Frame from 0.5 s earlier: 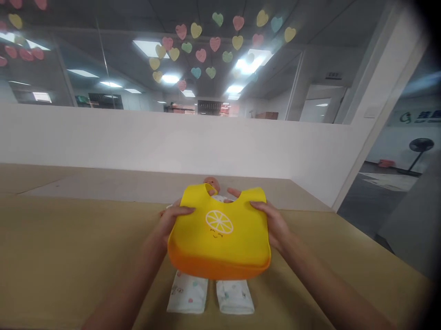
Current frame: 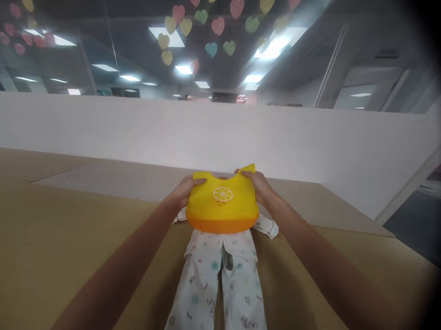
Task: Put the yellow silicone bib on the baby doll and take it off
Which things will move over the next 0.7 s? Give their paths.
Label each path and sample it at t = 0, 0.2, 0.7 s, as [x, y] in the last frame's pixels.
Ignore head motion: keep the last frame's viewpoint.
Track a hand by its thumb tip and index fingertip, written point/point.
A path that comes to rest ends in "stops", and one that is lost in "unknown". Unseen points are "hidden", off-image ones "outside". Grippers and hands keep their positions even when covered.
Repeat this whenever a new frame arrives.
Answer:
yellow silicone bib with orange pocket: [223, 203] [221, 206] [222, 214]
left hand: [209, 182]/[212, 177] [208, 184]/[208, 181] [208, 196]/[209, 194]
right hand: [242, 173]/[238, 171] [235, 180]/[233, 179] [235, 196]/[235, 196]

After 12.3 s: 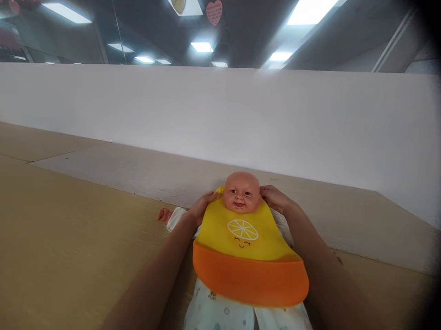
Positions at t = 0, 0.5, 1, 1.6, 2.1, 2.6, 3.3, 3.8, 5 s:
yellow silicone bib with orange pocket: [245, 249] [246, 243] [247, 244] [247, 243] [248, 238] [248, 234] stops
right hand: [253, 195]/[250, 197] [250, 188]/[252, 194] [258, 197]/[253, 198] [257, 202]/[247, 193] [257, 201]/[250, 198] [257, 203]/[251, 201] [257, 202]/[252, 200] [255, 203]/[252, 202] [258, 202]/[258, 204]

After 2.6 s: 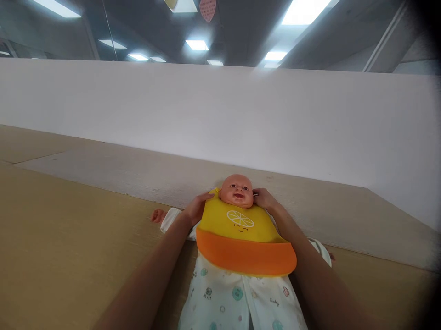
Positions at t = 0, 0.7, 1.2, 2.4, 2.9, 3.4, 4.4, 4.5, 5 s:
left hand: [216, 197]/[225, 195] [217, 199]/[226, 197] [219, 198]/[225, 195] [218, 198]/[220, 202] [216, 194]/[218, 201] [201, 198]/[203, 202] [172, 222]/[180, 218] [173, 224]/[181, 221] [184, 244]/[189, 236]
right hand: [252, 201]/[246, 200] [252, 201]/[247, 198] [250, 202]/[247, 201] [253, 201]/[253, 203] [253, 200]/[253, 203] [267, 206]/[266, 203] [311, 252]/[300, 240] [309, 255]/[299, 247] [299, 259]/[292, 254]

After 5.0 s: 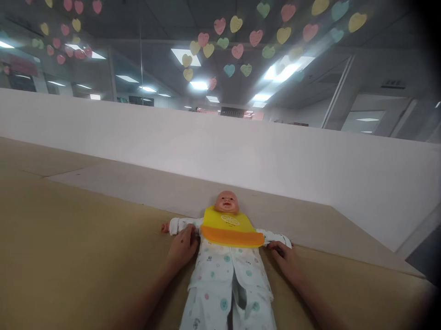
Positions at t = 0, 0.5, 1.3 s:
left hand: [192, 239]/[196, 233] [179, 232]/[180, 231] [172, 226]/[172, 229]

